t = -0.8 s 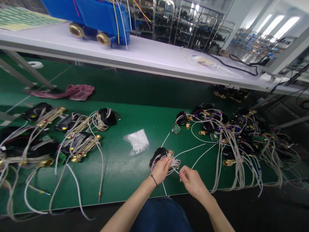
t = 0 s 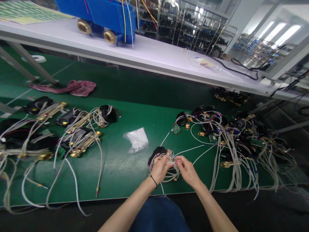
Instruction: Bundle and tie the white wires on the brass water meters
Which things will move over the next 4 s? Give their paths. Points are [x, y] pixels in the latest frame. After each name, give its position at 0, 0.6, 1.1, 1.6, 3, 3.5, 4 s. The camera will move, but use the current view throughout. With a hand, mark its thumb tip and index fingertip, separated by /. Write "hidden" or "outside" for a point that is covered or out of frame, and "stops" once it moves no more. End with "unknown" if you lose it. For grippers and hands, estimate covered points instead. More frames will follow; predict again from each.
white cable tie: [172, 162] [173, 160] [174, 161] [172, 163] [176, 168] stops
left hand: [172, 164]/[172, 160] [175, 166]/[175, 166] [175, 167]/[175, 167] [175, 170]/[174, 173] [176, 170]/[177, 152] [177, 169]/[179, 152] [177, 172]/[179, 153]
right hand: [178, 162]/[174, 160] [176, 161]/[175, 166] [178, 163]/[175, 163] [176, 172]/[172, 168] [178, 167]/[178, 170] [179, 167]/[180, 174] [177, 164]/[179, 172]

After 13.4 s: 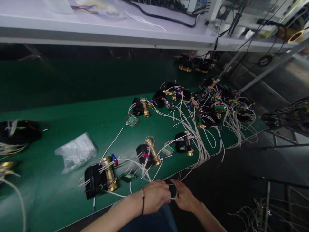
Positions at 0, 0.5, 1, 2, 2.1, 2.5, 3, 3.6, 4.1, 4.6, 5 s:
black and brass water meter with white wires: [100, 179] [84, 186] [99, 177] [73, 202] [68, 206] [78, 199] [76, 202] [54, 225] [48, 215] [48, 223] [50, 225]
left hand: [170, 202]/[170, 206] [111, 175]/[112, 161] outside/[73, 215] [112, 193]/[102, 203] [107, 187]/[94, 196] [119, 198]/[126, 196] [111, 209]/[111, 216] [70, 211]/[59, 223] [75, 212]/[77, 231] [107, 197]/[103, 195] [72, 181]/[77, 187]
right hand: [175, 197]/[169, 183] [210, 196]/[212, 192] [159, 192]/[161, 188] [156, 231]/outside outside outside [139, 195]/[138, 200] [175, 177]/[188, 167] outside outside [141, 215]/[146, 214]

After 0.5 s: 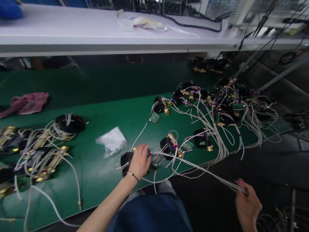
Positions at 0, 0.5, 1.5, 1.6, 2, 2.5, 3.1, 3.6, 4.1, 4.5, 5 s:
black and brass water meter with white wires: [130, 163] [132, 162] [128, 172] [128, 173] [128, 172] [128, 173] [124, 183] [116, 177] [116, 183] [116, 185] [115, 186]
left hand: [150, 156]/[150, 145] [121, 196]/[126, 183] [159, 166]/[155, 170] [155, 161]/[149, 165] [163, 172]/[168, 171] [156, 180]/[158, 185] [135, 173]/[134, 177] [139, 174]/[144, 186] [152, 171]/[147, 170] [131, 153]/[132, 160] [132, 168]/[123, 173]
right hand: [236, 182]/[237, 181] [185, 178]/[186, 176] [187, 207]/[189, 218] [218, 216]/[213, 227] [203, 231]/[205, 218] [171, 176]/[170, 181] [206, 160]/[218, 153] [172, 210]/[173, 224] outside [182, 186]/[183, 187] [149, 183]/[157, 184]

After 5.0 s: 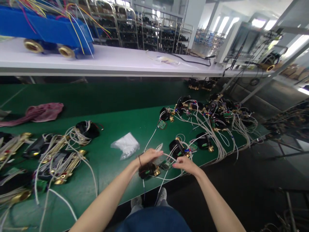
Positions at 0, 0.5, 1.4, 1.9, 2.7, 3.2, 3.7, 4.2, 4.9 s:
black and brass water meter with white wires: [148, 169] [148, 167] [147, 166] [144, 166] [138, 167] [133, 168] [129, 169] [133, 164] [141, 165]
white cable tie: hidden hidden hidden hidden hidden hidden [127, 151] [151, 143] [159, 165]
left hand: [162, 153]/[153, 158] [161, 146]/[161, 153] [159, 144]/[160, 151] [165, 163]/[156, 171] [149, 159]/[147, 166] unknown
right hand: [173, 165]/[178, 168] [168, 175]/[171, 182] [167, 174]/[169, 181] [165, 171]/[164, 155] [157, 166]/[154, 162] [128, 155]/[124, 155] [126, 150]/[128, 150] [155, 148]/[156, 152] [162, 166]/[161, 170]

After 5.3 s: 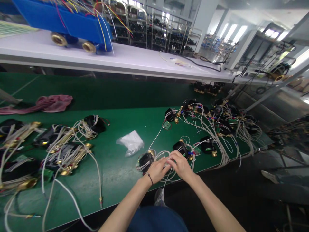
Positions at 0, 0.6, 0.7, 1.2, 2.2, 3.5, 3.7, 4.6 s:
white cable tie: [169, 160] [166, 160] [166, 161] [164, 161] [165, 161] [167, 163] [166, 166] [166, 163]
left hand: [169, 166]/[172, 160] [164, 162]/[160, 149] [165, 162]/[160, 148] [167, 166]/[168, 159] [165, 163]/[165, 165] [166, 169]/[166, 154] [166, 170]/[167, 154] [165, 166]/[166, 151]
right hand: [169, 161]/[169, 162] [169, 161]/[167, 162] [170, 161]/[167, 162] [168, 165]/[165, 165] [167, 162]/[166, 163] [170, 164]/[165, 163] [171, 170]/[167, 169] [169, 166]/[171, 170]

